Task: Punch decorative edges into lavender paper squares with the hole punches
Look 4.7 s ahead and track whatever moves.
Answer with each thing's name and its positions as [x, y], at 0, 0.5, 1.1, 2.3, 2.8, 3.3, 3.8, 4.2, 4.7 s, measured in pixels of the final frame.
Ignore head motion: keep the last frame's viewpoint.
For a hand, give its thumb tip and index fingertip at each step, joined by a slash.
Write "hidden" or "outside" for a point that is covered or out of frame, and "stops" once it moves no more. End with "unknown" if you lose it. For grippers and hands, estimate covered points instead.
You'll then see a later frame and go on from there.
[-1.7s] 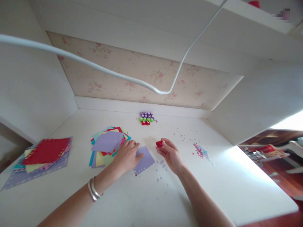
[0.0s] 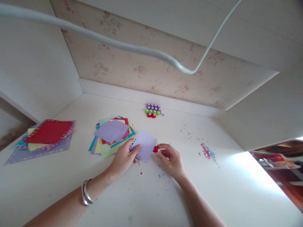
lavender paper square with punched edges: [143, 146] [144, 147] [144, 148] [143, 148] [143, 147] [144, 148] [144, 148] [143, 153] [141, 155]
small red hole punch: [157, 149] [156, 151] [157, 149] [156, 150] [155, 152] [155, 151] [154, 151] [153, 154] [153, 156]
left hand: [142, 145]/[140, 145] [144, 149]/[141, 146] [145, 152]/[142, 147] [145, 151]/[142, 144] [144, 150]/[141, 143] [145, 151]/[141, 147] [145, 153]/[142, 147] [145, 156]/[146, 141] [144, 167]/[147, 158]
right hand: [157, 153]/[158, 149] [156, 154]/[156, 150] [158, 152]/[157, 149] [157, 153]/[157, 149] [155, 156]/[155, 152] [156, 155]/[155, 151] [155, 155]/[155, 151] [158, 150]/[154, 151] [155, 154]/[153, 154]

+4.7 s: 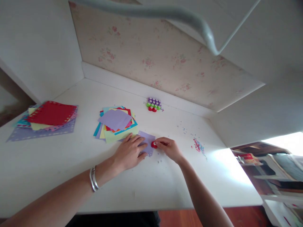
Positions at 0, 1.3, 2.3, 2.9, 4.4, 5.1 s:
small red hole punch: [154, 144] [152, 145] [163, 148] [182, 136] stops
small red hole punch: [154, 110] [154, 110] [154, 110] [154, 110] [161, 136] [157, 138]
left hand: [147, 153]/[149, 146] [146, 154]/[147, 147] [146, 153]/[148, 147] [146, 151]/[148, 146] [137, 146]/[144, 131] [138, 148]/[144, 134]
right hand: [156, 143]/[154, 143] [154, 143]/[153, 144] [166, 142]/[163, 140] [185, 139]/[180, 137] [164, 135]/[162, 135] [161, 136]/[159, 135]

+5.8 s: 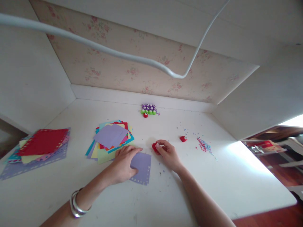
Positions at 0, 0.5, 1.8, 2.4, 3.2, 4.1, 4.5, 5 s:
lavender paper square with punched edges: [140, 168] [143, 153] [142, 155] stops
left hand: [134, 169]/[142, 151] [141, 155]/[136, 137] [142, 155]/[145, 152] stops
right hand: [157, 144]/[155, 144] [159, 143]/[159, 141] [155, 149]/[153, 145] stops

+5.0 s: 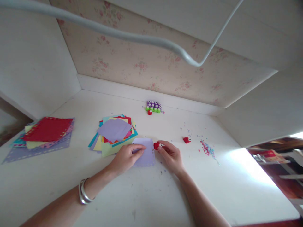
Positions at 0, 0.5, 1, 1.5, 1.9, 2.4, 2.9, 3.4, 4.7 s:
small red hole punch: [157, 146] [156, 146] [156, 147] [157, 146] [157, 147] [157, 147] [155, 148] [152, 152] [151, 152]
left hand: [144, 150]/[147, 149] [144, 151]/[147, 149] [145, 151]/[148, 151] [144, 151]/[147, 150] [145, 152]/[147, 150] [144, 152]/[147, 150] [145, 155]/[148, 152] [143, 156]/[146, 146] [143, 158]/[146, 152]
right hand: [159, 148]/[157, 143] [158, 149]/[156, 144] [158, 149]/[156, 144] [158, 149]/[156, 144] [158, 149]/[156, 144] [158, 149]/[156, 144] [156, 152]/[154, 146] [155, 150]/[151, 150] [153, 150]/[152, 152]

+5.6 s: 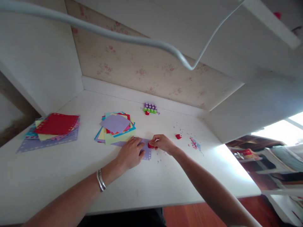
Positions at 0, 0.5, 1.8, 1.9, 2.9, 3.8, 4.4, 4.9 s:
small red hole punch: [151, 145] [151, 145] [167, 143] [169, 143] hidden [181, 135] stops
small red hole punch: [147, 113] [147, 113] [147, 113] [147, 113] [147, 113] [153, 126] [154, 142] [153, 143]
left hand: [144, 151]/[146, 146] [144, 151]/[146, 145] [144, 150]/[146, 145] [144, 150]/[146, 145] [144, 150]/[146, 145] [140, 146]/[143, 140] [145, 141]/[146, 143] [143, 142]/[145, 142]
right hand: [149, 144]/[151, 145] [149, 144]/[152, 145] [170, 144]/[166, 143] [173, 143]/[168, 141] [177, 131]/[175, 127] [156, 125]/[153, 123] [158, 143]/[155, 139] [156, 144]/[152, 141]

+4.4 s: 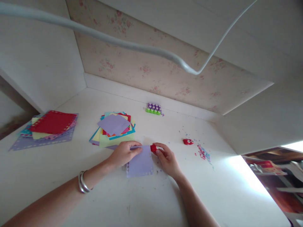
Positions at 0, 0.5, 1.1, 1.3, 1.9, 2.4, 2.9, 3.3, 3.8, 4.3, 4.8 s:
small red hole punch: [153, 148] [151, 149] [150, 151] [149, 150] [149, 149] [148, 150] [146, 153] [145, 155] [142, 156] stops
left hand: [142, 148]/[143, 150] [141, 148]/[143, 149] [141, 149]/[143, 149] [140, 149]/[143, 148] [141, 150]/[143, 150] [141, 148]/[143, 149] [140, 148]/[143, 148] [142, 151]/[145, 151] [144, 166]/[144, 152] stops
right hand: [157, 150]/[154, 145] [155, 152]/[151, 148] [155, 154]/[149, 149] [155, 153]/[150, 148] [155, 153]/[150, 148] [154, 154]/[149, 149] [152, 157]/[147, 152] [150, 158]/[145, 154] [147, 152]/[145, 155] [146, 151]/[144, 154] [145, 151]/[143, 155]

